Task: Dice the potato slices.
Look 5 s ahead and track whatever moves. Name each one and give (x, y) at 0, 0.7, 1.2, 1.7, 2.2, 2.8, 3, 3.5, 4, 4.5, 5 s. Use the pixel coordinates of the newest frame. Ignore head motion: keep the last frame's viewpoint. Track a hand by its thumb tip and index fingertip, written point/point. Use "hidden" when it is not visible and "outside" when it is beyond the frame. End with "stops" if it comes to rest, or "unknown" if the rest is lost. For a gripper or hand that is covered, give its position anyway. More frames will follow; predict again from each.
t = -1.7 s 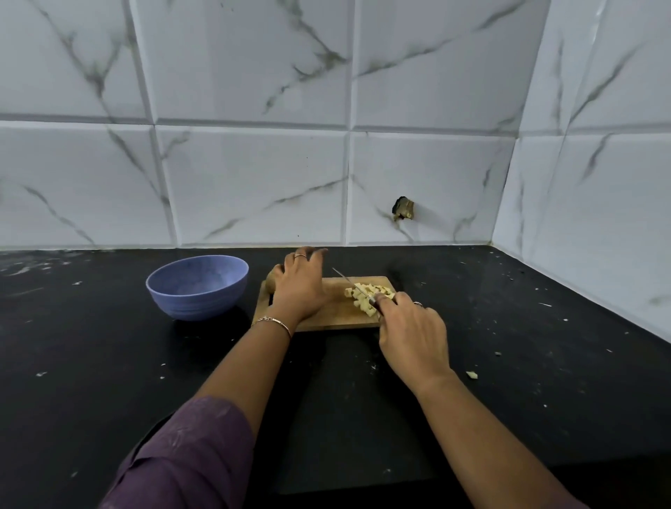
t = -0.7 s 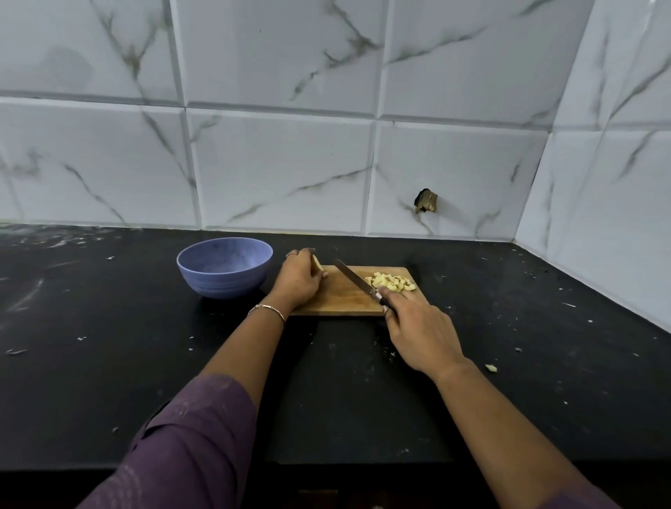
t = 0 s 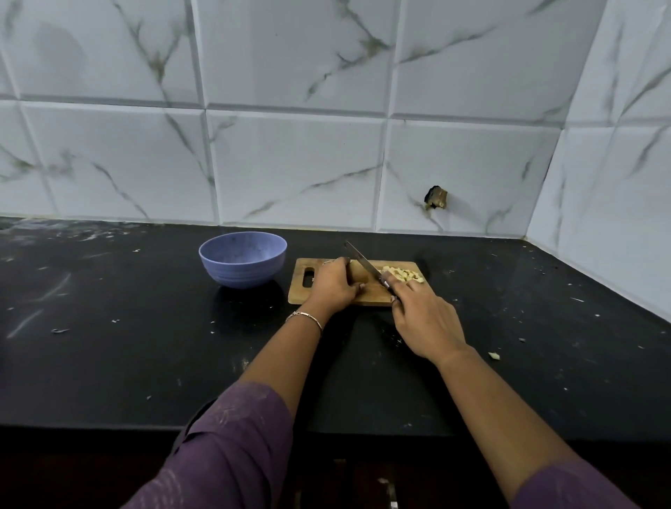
kitchen knife: (379, 276) (367, 275) (372, 264) (368, 272) (367, 272) (362, 267) (364, 272) (360, 268) (362, 274) (360, 272) (356, 282)
right hand: (393, 294)/(385, 262) (383, 297)/(374, 261) (383, 295)/(379, 254) (381, 297)/(375, 260) (377, 297)/(371, 263) (373, 289)/(364, 258) (377, 296)/(367, 263) (375, 296)/(363, 260) (377, 304)/(365, 264) (374, 301)/(361, 262) (374, 304)/(360, 268)

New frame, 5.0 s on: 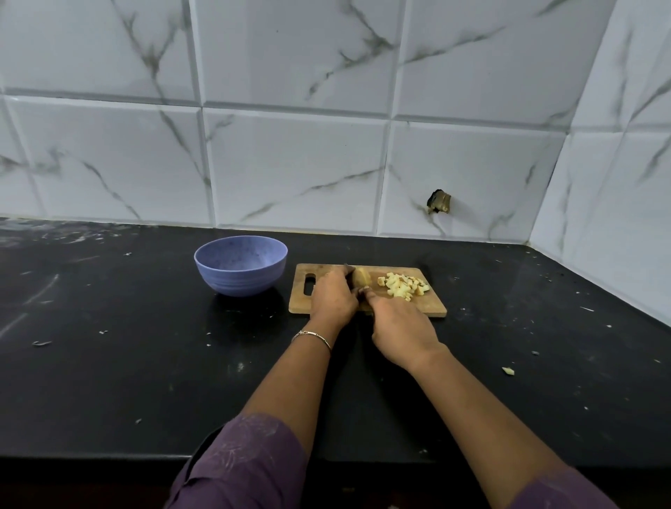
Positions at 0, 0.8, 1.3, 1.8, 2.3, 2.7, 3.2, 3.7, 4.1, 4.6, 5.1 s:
kitchen knife: (361, 291) (360, 287) (359, 271) (354, 273) (359, 272) (364, 276) (357, 272) (357, 277) (352, 273) stops
left hand: (358, 287)/(349, 264) (349, 285)/(340, 265) (352, 288)/(338, 269) (352, 285)/(342, 273) (354, 284)/(345, 272) (356, 288)/(346, 271) (353, 289)/(340, 270) (352, 287)/(341, 273) (347, 286)/(340, 275) (346, 285)/(340, 275) (341, 288)/(338, 274)
right hand: (380, 314)/(365, 275) (381, 313)/(364, 273) (371, 296)/(367, 254) (369, 302)/(361, 263) (372, 303)/(363, 264) (374, 298)/(367, 268) (366, 296)/(361, 263) (366, 301)/(362, 264) (364, 304)/(358, 263) (363, 305)/(355, 262) (365, 309)/(355, 265)

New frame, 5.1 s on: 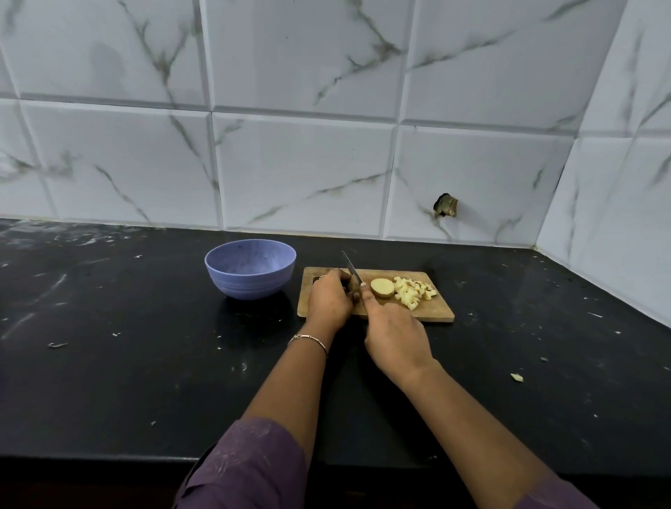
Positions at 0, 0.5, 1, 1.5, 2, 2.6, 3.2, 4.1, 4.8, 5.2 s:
kitchen knife: (360, 281) (359, 282) (354, 283) (354, 291) (351, 294) (360, 282) (369, 283) (371, 282) (363, 283) (361, 284)
right hand: (374, 314)/(364, 270) (371, 318)/(361, 276) (367, 314)/(358, 274) (371, 322)/(358, 281) (368, 316)/(354, 279) (371, 299)/(367, 267) (377, 297)/(377, 268) (377, 297)/(378, 267) (370, 302)/(369, 270) (366, 304)/(365, 271)

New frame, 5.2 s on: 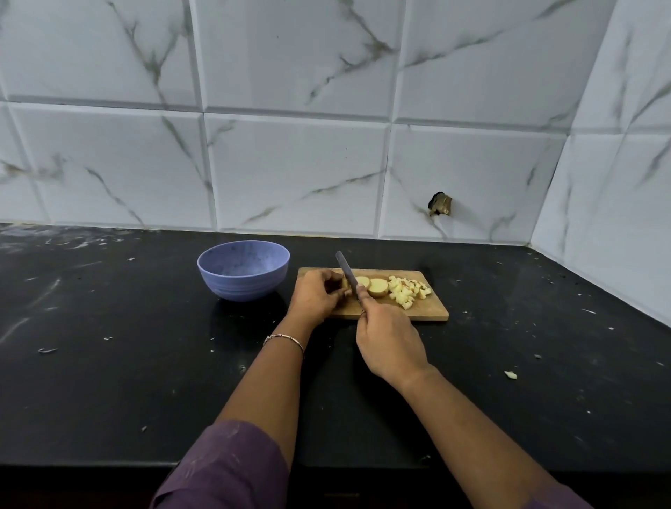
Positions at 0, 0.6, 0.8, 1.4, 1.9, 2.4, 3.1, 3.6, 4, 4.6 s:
kitchen knife: (354, 284) (351, 280) (352, 285) (347, 287) (345, 293) (344, 294) (391, 253) stops
potato chunk: (344, 284) (342, 286) (343, 285) (339, 285) (335, 287) (331, 290) (334, 294) stops
pair of potato slices: (363, 282) (363, 282) (363, 282) (363, 282) (363, 282) (363, 282) (357, 285) (364, 281) (365, 278) (348, 262)
left hand: (347, 291)/(339, 277) (346, 292)/(340, 280) (345, 291)/(339, 280) (345, 291)/(340, 282) (341, 293)/(335, 282) (330, 295)/(327, 276) (360, 295)/(342, 271) (354, 279)/(352, 263) (370, 283)/(365, 265) (339, 269)/(342, 257)
right hand: (360, 304)/(359, 271) (355, 303)/(355, 270) (358, 306)/(355, 274) (357, 321)/(352, 279) (359, 318)/(345, 278) (356, 316)/(346, 282) (395, 273)/(398, 244) (400, 271)/(404, 245) (401, 271)/(405, 246) (399, 272)/(400, 249)

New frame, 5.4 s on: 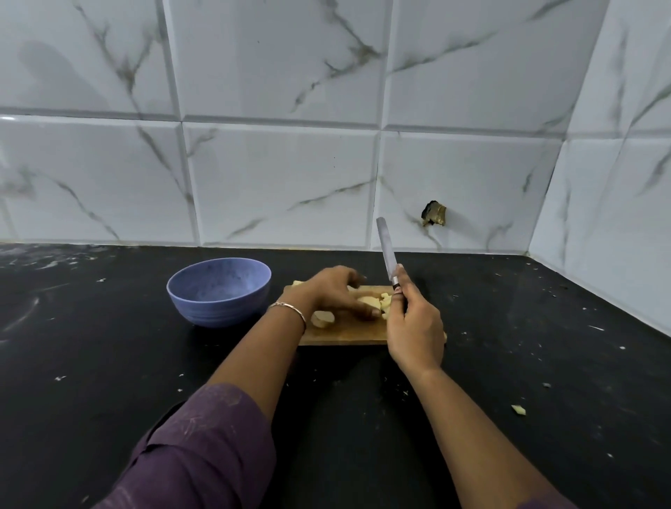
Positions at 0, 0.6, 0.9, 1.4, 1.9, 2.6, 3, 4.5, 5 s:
kitchen knife: (392, 268) (388, 267) (386, 267) (383, 269) (386, 270) (384, 271) (384, 270) (358, 308) (351, 305)
potato chunk: (323, 318) (323, 318) (323, 318) (323, 318) (323, 318) (328, 317) hidden (344, 306) (345, 306)
thick round potato slice: (369, 303) (350, 292) (310, 266) (312, 282) stops
left hand: (377, 312)/(363, 278) (349, 307)/(352, 282) (305, 276)/(316, 275) (311, 285)/(307, 271) (321, 285)/(332, 274) (329, 323)/(331, 305) (350, 314)/(324, 308) (347, 306)/(336, 297) (346, 309)/(337, 298)
right hand: (397, 287)/(401, 260) (396, 286)/(398, 260) (392, 288)/(393, 262) (389, 288)/(391, 263) (395, 287)/(395, 262) (391, 286)/(394, 263) (393, 287)/(393, 264) (371, 322)/(362, 293) (374, 335)/(357, 291)

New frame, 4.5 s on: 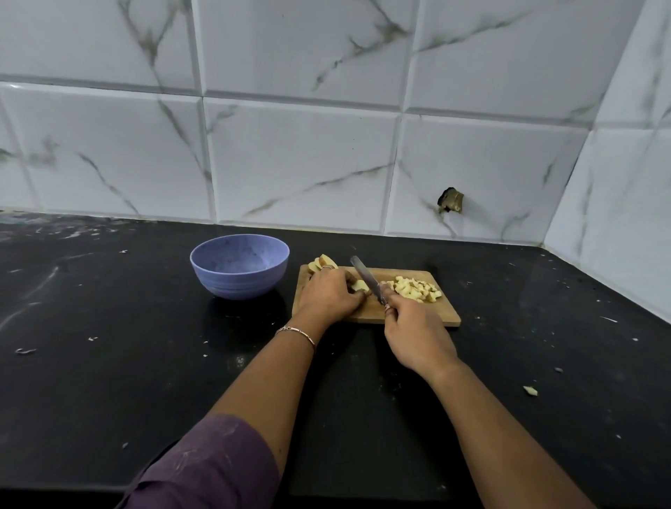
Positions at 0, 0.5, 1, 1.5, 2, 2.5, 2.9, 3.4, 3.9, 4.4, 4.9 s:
kitchen knife: (375, 288) (368, 285) (365, 283) (376, 281) (364, 287) (361, 289) (364, 285) (363, 288) (356, 292) (360, 288) (381, 273)
left hand: (363, 287)/(352, 277) (361, 289)/(353, 279) (363, 289)/(356, 280) (359, 287)/(352, 282) (357, 287)/(351, 282) (357, 287)/(353, 293) (352, 286)/(351, 285) (343, 285)/(351, 281) (343, 283)/(352, 278) (343, 289)/(350, 289) (363, 285)/(356, 257)
right hand: (387, 302)/(380, 274) (390, 314)/(375, 272) (386, 311)/(370, 269) (387, 299)/(382, 267) (382, 318)/(372, 272) (378, 313)/(363, 272) (382, 317)/(374, 269) (379, 318)/(373, 270) (368, 324)/(359, 280) (375, 318)/(364, 274) (398, 299)/(390, 258)

